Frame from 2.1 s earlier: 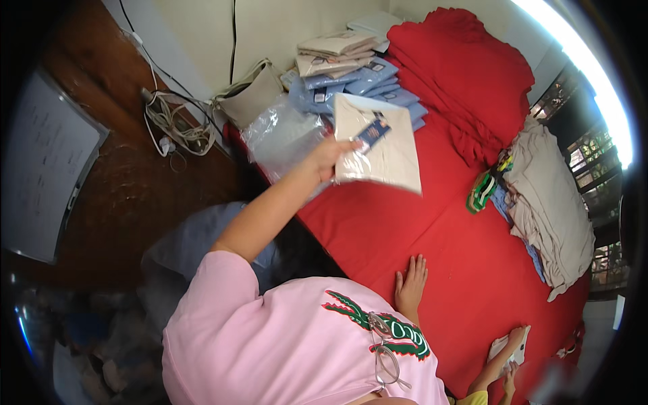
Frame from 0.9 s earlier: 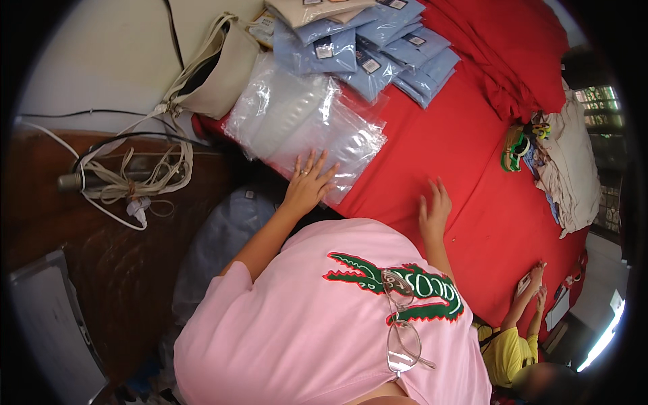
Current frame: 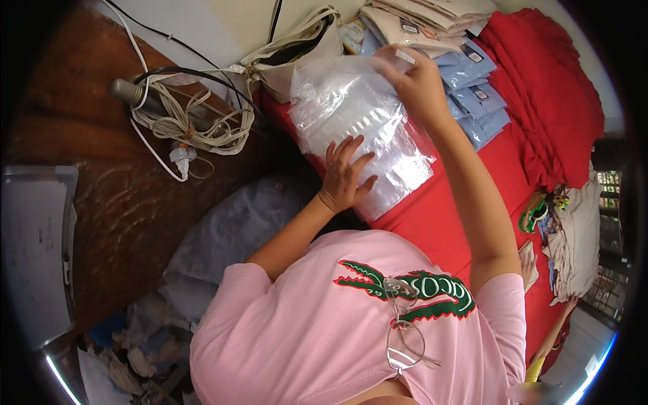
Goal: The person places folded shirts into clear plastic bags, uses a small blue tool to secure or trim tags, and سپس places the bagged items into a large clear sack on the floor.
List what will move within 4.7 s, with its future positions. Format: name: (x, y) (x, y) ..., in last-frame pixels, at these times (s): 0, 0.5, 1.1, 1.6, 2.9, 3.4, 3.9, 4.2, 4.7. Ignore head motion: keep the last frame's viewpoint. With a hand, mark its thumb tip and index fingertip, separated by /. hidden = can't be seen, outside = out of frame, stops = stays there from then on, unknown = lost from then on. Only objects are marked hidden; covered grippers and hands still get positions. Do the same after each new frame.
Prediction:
clear plastic bag: (349, 96) (387, 60) (491, 202) (446, 246) (453, 322) (463, 356) (406, 334) (408, 326) (408, 329)
folded beige shirt with blue tag: (528, 265) (528, 265) (528, 265) (528, 265) (513, 272) (470, 281) (445, 285) stops
left hand: (375, 176)/(366, 147) (353, 127)/(323, 99) (362, 131)/(343, 104) (454, 251)/(446, 240) (494, 263)/(489, 253) (440, 270)/(435, 261) (403, 343)/(438, 311) (394, 325)/(398, 324) (408, 311)/(406, 308)
right hand: (372, 66)/(375, 59) (416, 42)/(409, 46) (477, 256)/(481, 243) (422, 307)/(427, 289) (439, 362)/(441, 361) (464, 382)/(466, 381) (403, 353)/(402, 346) (420, 346)/(426, 336) (430, 360)/(429, 357)

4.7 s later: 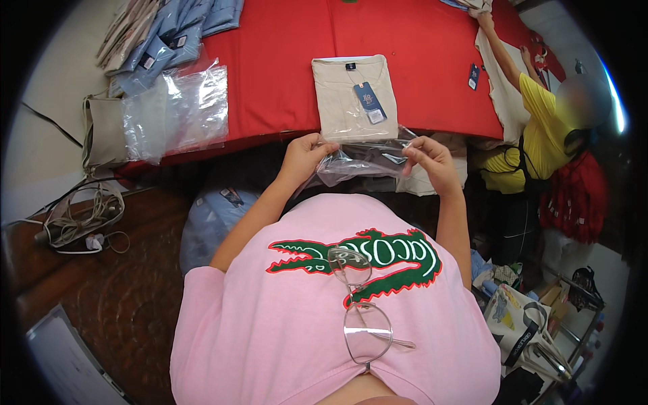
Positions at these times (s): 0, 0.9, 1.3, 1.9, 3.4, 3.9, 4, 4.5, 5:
clear plastic bag: (364, 160) (368, 151) (358, 153) (356, 147) (368, 155) (376, 147) (379, 147) (373, 154) (380, 141)
left hand: (334, 147)/(333, 148) (343, 148)/(340, 148) (314, 143)/(312, 144) (314, 118)/(310, 120) (366, 118)/(368, 94) (374, 116)/(379, 98) (385, 122)/(393, 105) (388, 142)/(390, 131) (384, 132)/(389, 126)
right hand: (409, 152)/(406, 152) (395, 122)/(393, 121) (384, 121)/(381, 117) (385, 117)/(385, 114) (391, 144)/(391, 142) (404, 140)/(409, 139) (405, 141)/(410, 139) (395, 150)/(394, 147) (405, 127)/(406, 128)

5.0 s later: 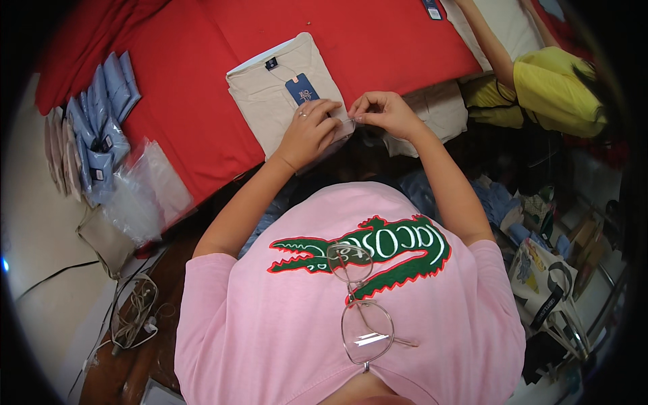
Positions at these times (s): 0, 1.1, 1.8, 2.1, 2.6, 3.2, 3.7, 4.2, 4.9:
clear plastic bag: (332, 147) (339, 169) (318, 154) (306, 158) (307, 154) (310, 154) (310, 150) (313, 143) (313, 144)
left hand: (334, 130)/(337, 122) (323, 188)/(312, 187) (287, 165)/(282, 163) (270, 162)/(264, 160) (263, 156)/(261, 150) (254, 149)/(254, 151) (262, 131)/(258, 129) (258, 133)/(255, 132) (253, 128)/(250, 129)
right hand: (356, 116)/(358, 116) (374, 162)/(375, 160) (344, 109)/(340, 107) (329, 126)/(317, 115) (320, 119)/(323, 113) (327, 112)/(326, 107) (329, 87)/(329, 83) (279, 82)/(264, 56) (254, 83)/(243, 72)

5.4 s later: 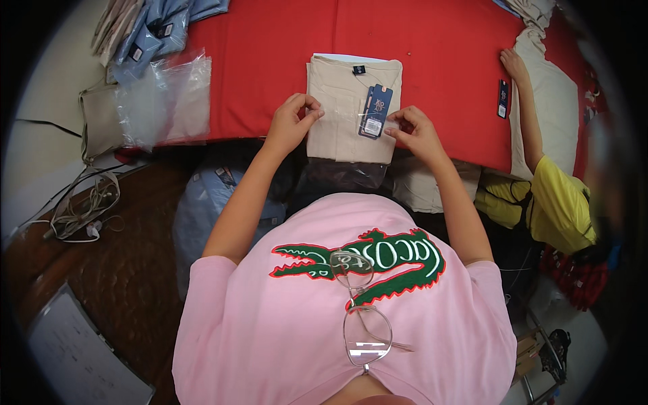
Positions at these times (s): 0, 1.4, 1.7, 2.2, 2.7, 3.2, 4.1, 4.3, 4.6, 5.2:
clear plastic bag: (348, 150) (354, 134) (355, 129) (354, 115) (337, 47) outside (332, 95) (327, 96) (335, 93) (330, 99)
folded beige shirt with blue tag: (352, 108) (355, 107) (355, 105) (355, 110) (338, 42) outside (316, 94) (315, 94) (319, 92) (315, 102)
left hand: (319, 112)/(315, 108) (327, 100)/(321, 97) (326, 90)/(319, 86) (331, 56)/(322, 58) outside unknown
right hand: (390, 131)/(393, 123) (393, 96)/(395, 95) (392, 86)/(394, 82) (392, 59)/(392, 61) (420, 3)/outside unknown

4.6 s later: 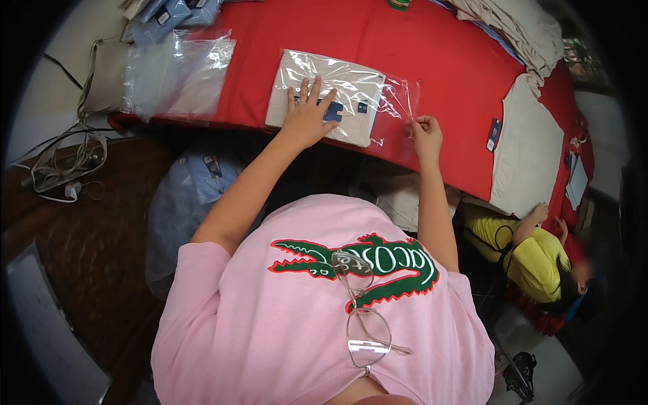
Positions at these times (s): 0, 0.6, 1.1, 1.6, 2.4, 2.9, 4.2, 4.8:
clear plastic bag: (342, 101) (339, 106) (353, 22) (329, 47) (330, 58) stops
folded beige shirt with blue tag: (326, 98) (320, 107) (352, 8) (333, 35) (334, 47) stops
left hand: (333, 120)/(333, 89) (344, 84)/(342, 70) (311, 23)/(320, 18) (283, 91)/(289, 81) (289, 91)/(289, 85) (290, 87)/(287, 83) (293, 85)/(293, 86) (294, 87)/(292, 87)
right hand: (408, 119)/(412, 117) (411, 139)/(412, 135) (407, 112)/(406, 106) (348, 106)/(346, 101) (300, 97)/(300, 93) (301, 100)/(296, 92) (298, 101)/(300, 95) (294, 101)/(297, 96)

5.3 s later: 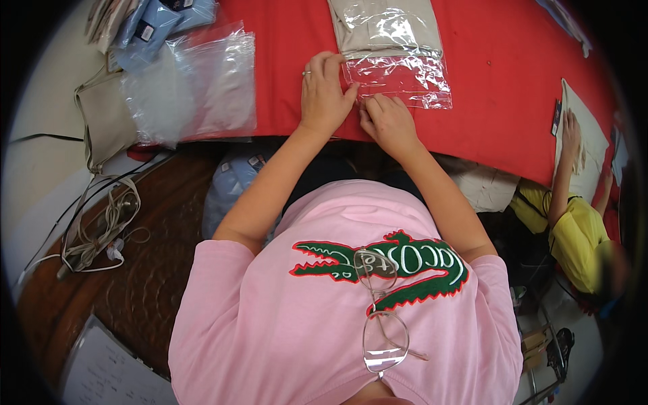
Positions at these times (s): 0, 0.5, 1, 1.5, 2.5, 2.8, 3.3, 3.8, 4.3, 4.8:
left hand: (357, 83)/(346, 57) (383, 91)/(390, 52) (378, 87)/(390, 52) (376, 87)/(390, 53) (380, 87)/(389, 52) (381, 89)/(389, 52) unknown
right hand: (363, 113)/(365, 106) (355, 139)/(357, 133) (376, 106)/(370, 98) (373, 109)/(367, 98) (369, 108)/(362, 97) (370, 113)/(366, 102) (368, 133)/(368, 127) (383, 105)/(379, 100) (384, 114)/(380, 100) (395, 126)/(397, 117)

